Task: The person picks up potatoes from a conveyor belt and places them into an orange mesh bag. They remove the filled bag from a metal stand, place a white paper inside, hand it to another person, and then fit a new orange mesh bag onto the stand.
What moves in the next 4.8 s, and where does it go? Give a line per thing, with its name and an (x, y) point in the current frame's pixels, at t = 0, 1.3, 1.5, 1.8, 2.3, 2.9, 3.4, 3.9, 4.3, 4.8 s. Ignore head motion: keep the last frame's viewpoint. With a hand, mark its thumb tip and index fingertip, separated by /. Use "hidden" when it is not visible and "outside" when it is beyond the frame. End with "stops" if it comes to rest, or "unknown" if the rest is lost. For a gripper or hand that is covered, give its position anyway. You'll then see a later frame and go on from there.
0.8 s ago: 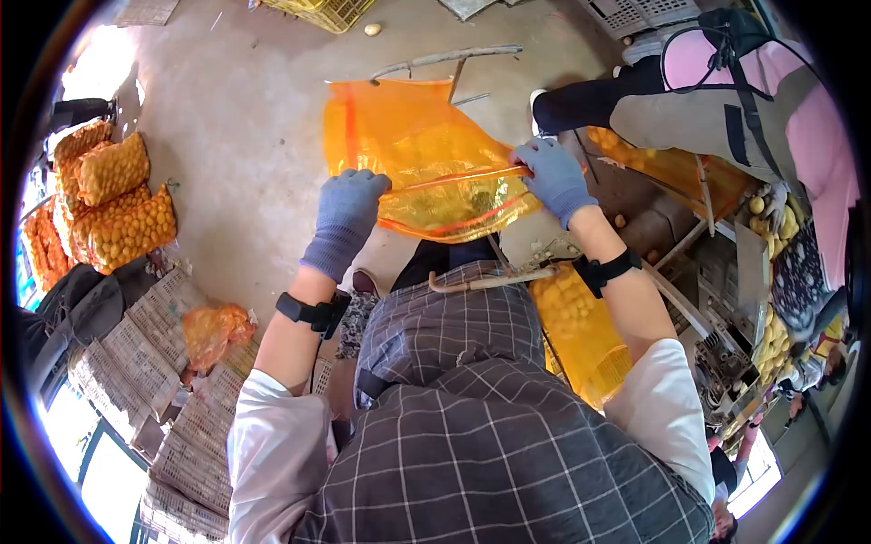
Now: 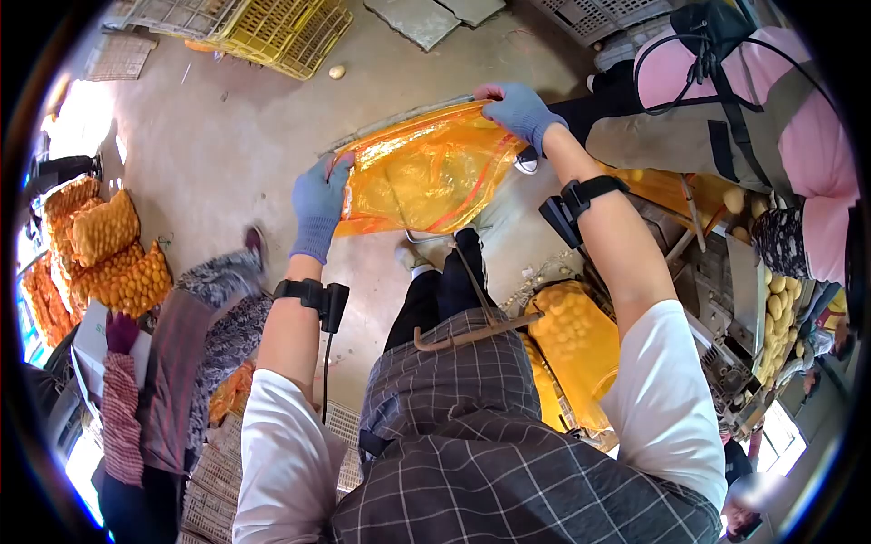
empty orange mesh bag: (422, 170) (441, 219) (443, 216) (451, 218) (466, 226) (461, 215) (461, 167) (436, 75) (436, 67) (436, 67)
metal bag stand: (442, 211) (442, 211) (442, 211) (442, 211) (442, 211) (449, 231) (430, 187) (421, 95) (423, 88) (423, 88)
left hand: (351, 158)/(343, 168) (411, 301)/(389, 285) (414, 299)/(414, 303) (426, 304)/(419, 306) (440, 312)/(430, 315) (367, 328)/(360, 314) (324, 406)/(329, 406) (322, 398)/(327, 396) (309, 388)/(317, 386) (406, 311)/(399, 303)
right hand: (487, 110)/(475, 101) (525, 244)/(536, 227) (529, 239)/(525, 235) (529, 264)/(540, 244) (543, 275)/(542, 276) (559, 296)/(524, 291) (472, 270)/(459, 264) (424, 140)/(399, 155) (530, 255)/(531, 272) (609, 315)/(601, 320)

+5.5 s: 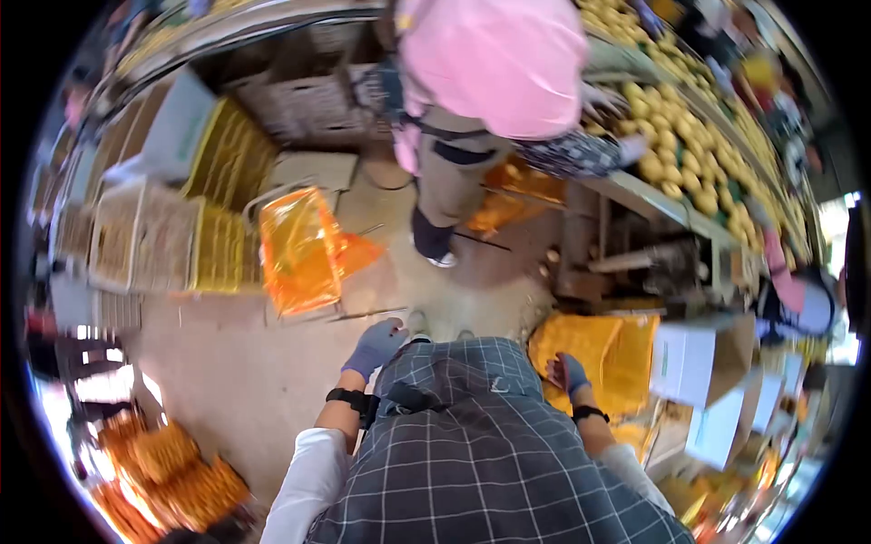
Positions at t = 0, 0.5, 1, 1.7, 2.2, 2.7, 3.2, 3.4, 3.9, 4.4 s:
left hand: (407, 333)/(401, 330) (374, 349)/(375, 353) (405, 329)/(406, 333) (407, 338)/(405, 341) (405, 339)/(403, 341) (406, 341)/(405, 343) (442, 335)/(440, 339) (476, 330)/(474, 330) (628, 272)/(624, 261) (602, 279)/(601, 267)
right hand: (559, 354)/(555, 358) (564, 382)/(568, 390) (571, 383)/(573, 390) (568, 387)/(572, 395) (564, 388)/(569, 395) (562, 387)/(567, 395) (577, 390)/(572, 389) (585, 379)/(582, 375) (607, 371)/(607, 367) (594, 374)/(591, 371)

